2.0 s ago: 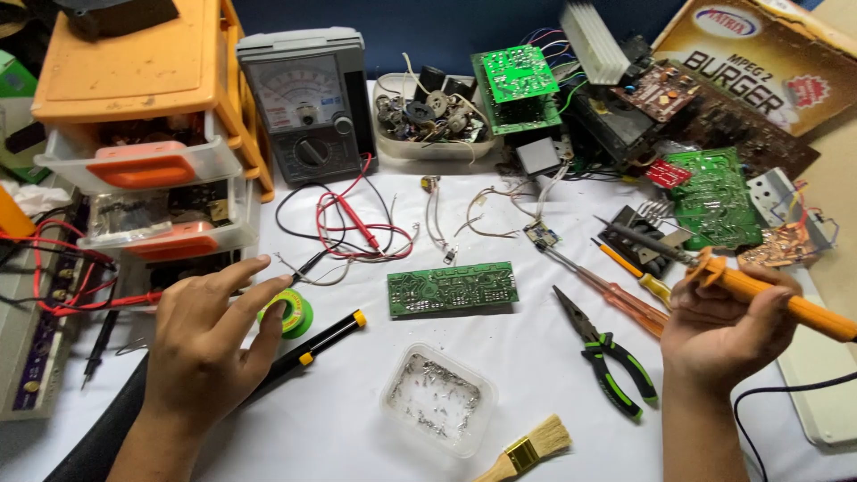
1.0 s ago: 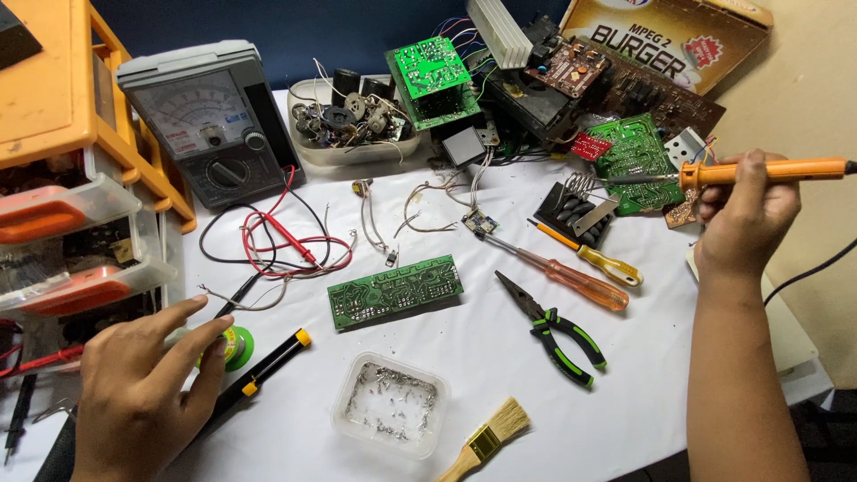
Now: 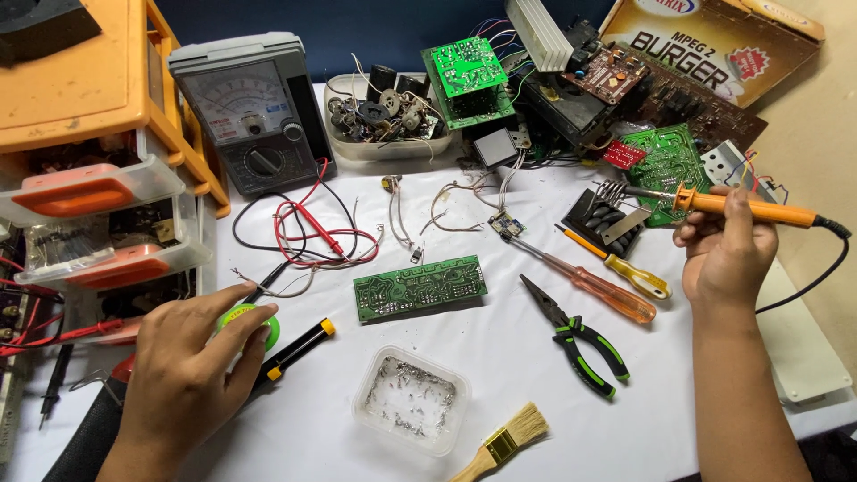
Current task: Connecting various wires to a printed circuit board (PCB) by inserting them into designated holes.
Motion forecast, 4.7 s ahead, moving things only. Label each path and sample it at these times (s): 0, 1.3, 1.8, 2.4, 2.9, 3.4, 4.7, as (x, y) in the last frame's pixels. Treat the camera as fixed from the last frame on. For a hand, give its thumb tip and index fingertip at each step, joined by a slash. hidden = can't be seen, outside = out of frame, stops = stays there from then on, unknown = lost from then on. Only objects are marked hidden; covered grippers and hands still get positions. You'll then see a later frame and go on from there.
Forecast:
orange soldering iron: (719, 205) (700, 205) stops
long green circuit board: (419, 288) (419, 288) (419, 288) (419, 288) (435, 282) (393, 244) (363, 242)
yellow potentiometer with wires: (391, 187) (391, 187) (387, 187) (466, 223) (521, 301) (491, 317) hidden
left hand: (260, 330)/(267, 315) (257, 335)/(262, 315) (257, 335)/(265, 317) (284, 333)/(295, 311) (424, 320)/(419, 273) (382, 252)/(397, 233) (333, 246)/(382, 231)
right hand: (738, 192)/(715, 192) (496, 232)/(485, 235) (406, 242)/(416, 239) (521, 212)/(507, 208) (551, 279)/(537, 283) (515, 288)/(497, 297) (463, 293)/(444, 277)

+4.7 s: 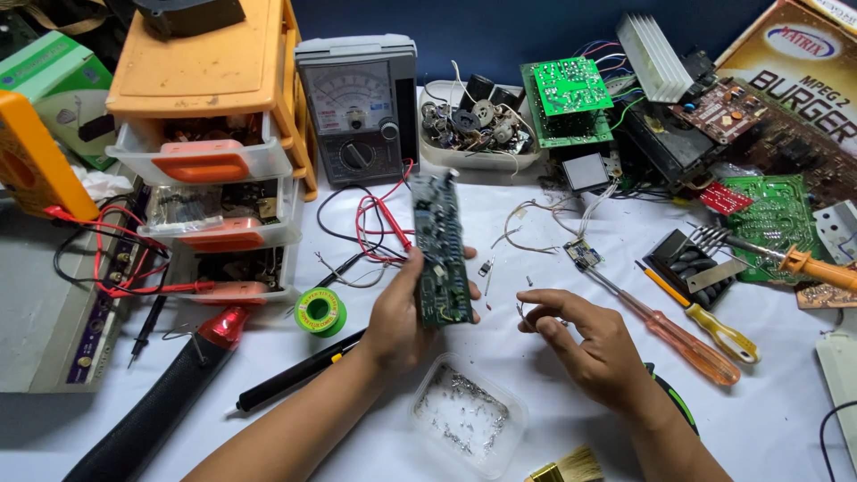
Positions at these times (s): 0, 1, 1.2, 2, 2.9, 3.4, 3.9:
long green circuit board: (441, 249) (494, 267) (484, 259) (470, 255) (445, 247) stops
yellow potentiometer with wires: hidden (525, 350) (524, 353) (528, 349) (549, 326) (549, 326) (543, 339)
left hand: (416, 250)/(464, 243) (496, 320)/(488, 261) (484, 305)/(480, 254) (477, 298)/(472, 251) (452, 277)/(462, 242) stops
right hand: (542, 322)/(521, 300) (527, 327)/(520, 309) (522, 332)/(537, 343) (527, 315)/(546, 349) (563, 299)/(556, 284) (593, 303)/(580, 277) (551, 343)/(543, 329)

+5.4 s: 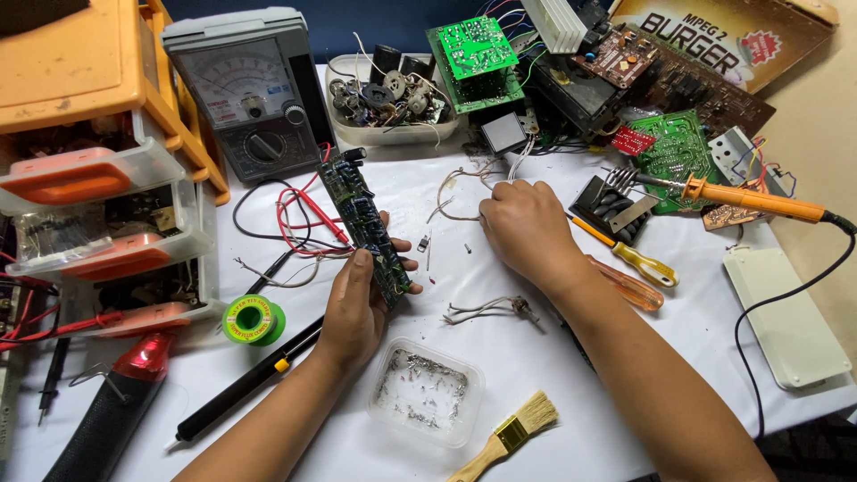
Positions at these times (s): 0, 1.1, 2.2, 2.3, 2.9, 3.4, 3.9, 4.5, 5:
long green circuit board: (366, 228) (366, 228) (381, 233) (381, 235) (389, 235) (406, 238) stops
thin brown wire: (443, 185) (531, 165) (527, 267) (521, 279) (508, 312) (511, 321) (528, 338) (529, 341) (475, 267)
left hand: (362, 253)/(391, 224) (360, 253)/(388, 221) (353, 245)/(418, 250) (351, 248)/(418, 253) (363, 258)/(413, 260) (383, 262)/(421, 247) (382, 258)/(415, 235) (380, 256)/(418, 241) (379, 257)/(420, 246)
right hand: (491, 214)/(489, 216) (544, 183)/(538, 183) (598, 238)/(597, 258) (586, 243)/(588, 261) (513, 260)/(514, 271) (486, 279)/(483, 256) (487, 269)/(475, 258) stops

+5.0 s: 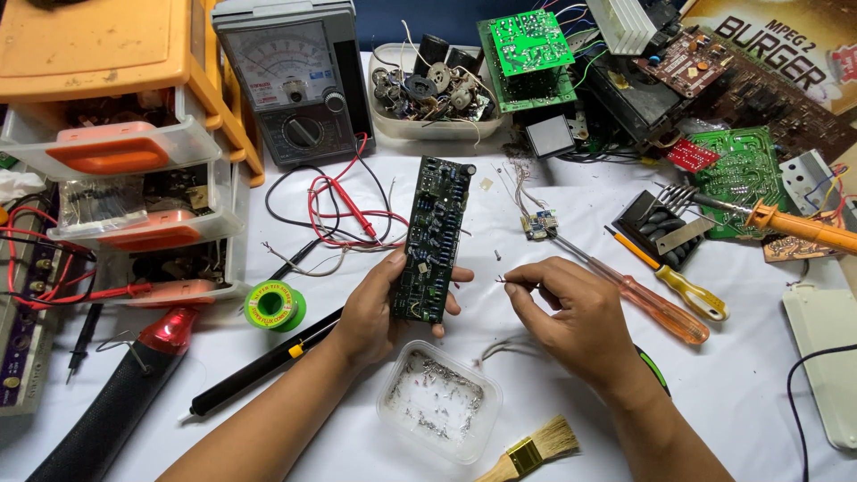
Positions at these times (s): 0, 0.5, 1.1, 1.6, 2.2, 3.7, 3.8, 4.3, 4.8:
long green circuit board: (433, 240) (445, 246) (447, 246) (451, 248) (453, 250) (440, 243) (442, 242) (447, 241) (453, 245)
thin brown wire: (503, 280) (491, 285) (488, 289) (489, 289) (491, 286) (531, 262) (525, 271) (547, 308) (547, 308)
left hand: (403, 258)/(447, 250) (412, 268)/(456, 252) (414, 270)/(458, 252) (419, 270)/(463, 256) (422, 274)/(466, 262) (409, 263)/(453, 254) (410, 264)/(454, 253) stops
right hand: (511, 284)/(503, 277) (503, 289)/(493, 283) (498, 295)/(491, 290) (501, 293)/(493, 288) (505, 289)/(497, 287) (527, 263)/(529, 237) (531, 262)/(534, 229) (526, 265)/(523, 238) (522, 267)/(518, 249)

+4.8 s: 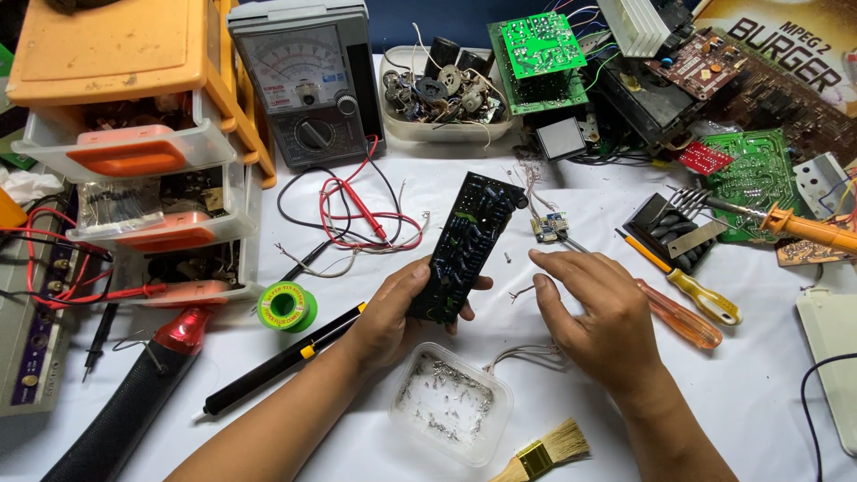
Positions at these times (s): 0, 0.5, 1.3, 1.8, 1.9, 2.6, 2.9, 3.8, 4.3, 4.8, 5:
long green circuit board: (465, 248) (466, 242) (444, 235) (427, 230) (420, 230) (442, 242) (492, 261) (470, 250) (437, 237) (385, 219) (383, 218)
small blue module with wires: (549, 228) (549, 228) (543, 225) (570, 198) (562, 199) (496, 183) (467, 176) (476, 178) stops
thin grey wire: (345, 269) (345, 269) (345, 269) (345, 269) (345, 269) (345, 269) (345, 269) (345, 269) (360, 278) (468, 253) (494, 240)
left hand: (426, 271)/(469, 254) (423, 270)/(462, 247) (417, 267)/(451, 241) (401, 262)/(438, 235) (395, 262)/(433, 234) (412, 285)/(440, 256) (449, 308)/(472, 262) (432, 309)/(451, 257) (407, 287)/(434, 244) (365, 251)/(393, 223) (363, 251)/(392, 223)
right hand: (534, 271)/(530, 253) (590, 257)/(590, 233) (542, 192)/(537, 192) (577, 162)/(576, 163) (564, 174)/(561, 175) (469, 177)/(458, 169) (473, 176)/(457, 150) (433, 223)/(429, 217) (488, 196)/(480, 188) (496, 197)/(489, 184) (541, 179)/(544, 157)

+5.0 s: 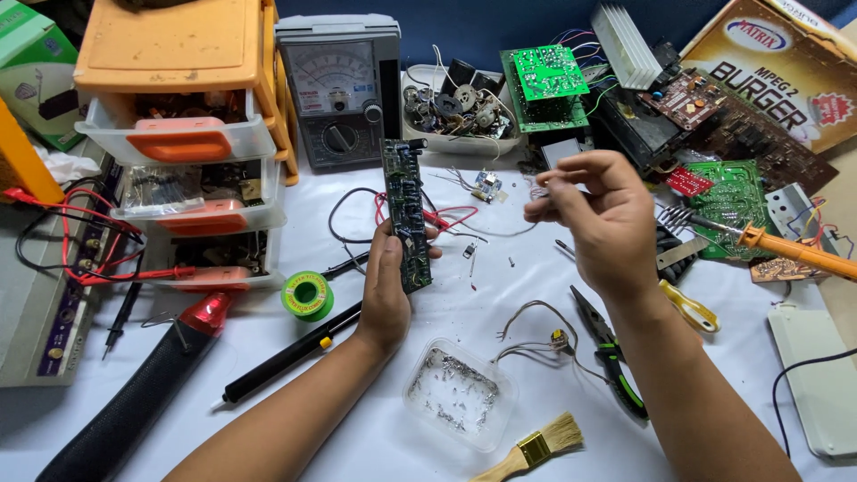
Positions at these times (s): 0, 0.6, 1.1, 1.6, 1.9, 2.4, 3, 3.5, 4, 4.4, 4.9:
long green circuit board: (407, 214) (424, 220) (412, 208) (406, 209) (401, 206) (346, 177) (349, 149) (444, 163) (475, 254) (472, 273) (491, 255)
thin grey wire: (516, 233) (555, 243) (537, 245) (539, 225) (531, 229) (511, 274) (583, 286) (601, 297) (588, 301) (569, 302) (591, 363)
left hand: (389, 242)/(414, 220) (403, 244)/(434, 223) (388, 233)/(425, 214) (384, 233)/(421, 212) (382, 232)/(418, 209) (332, 209)/(363, 180) (334, 173)/(353, 155) (416, 214)/(430, 193) (449, 262)/(460, 259) (445, 271)/(453, 261) (499, 270)/(508, 256)
right hand: (555, 183)/(559, 164) (601, 178)/(604, 163) (536, 178)/(528, 165) (589, 176)/(608, 157) (566, 193)/(581, 191) (548, 215)/(547, 212) (604, 204)/(603, 186) (604, 219)/(599, 199) (583, 234)/(576, 221) (554, 253)/(548, 231) (541, 271)/(542, 250)

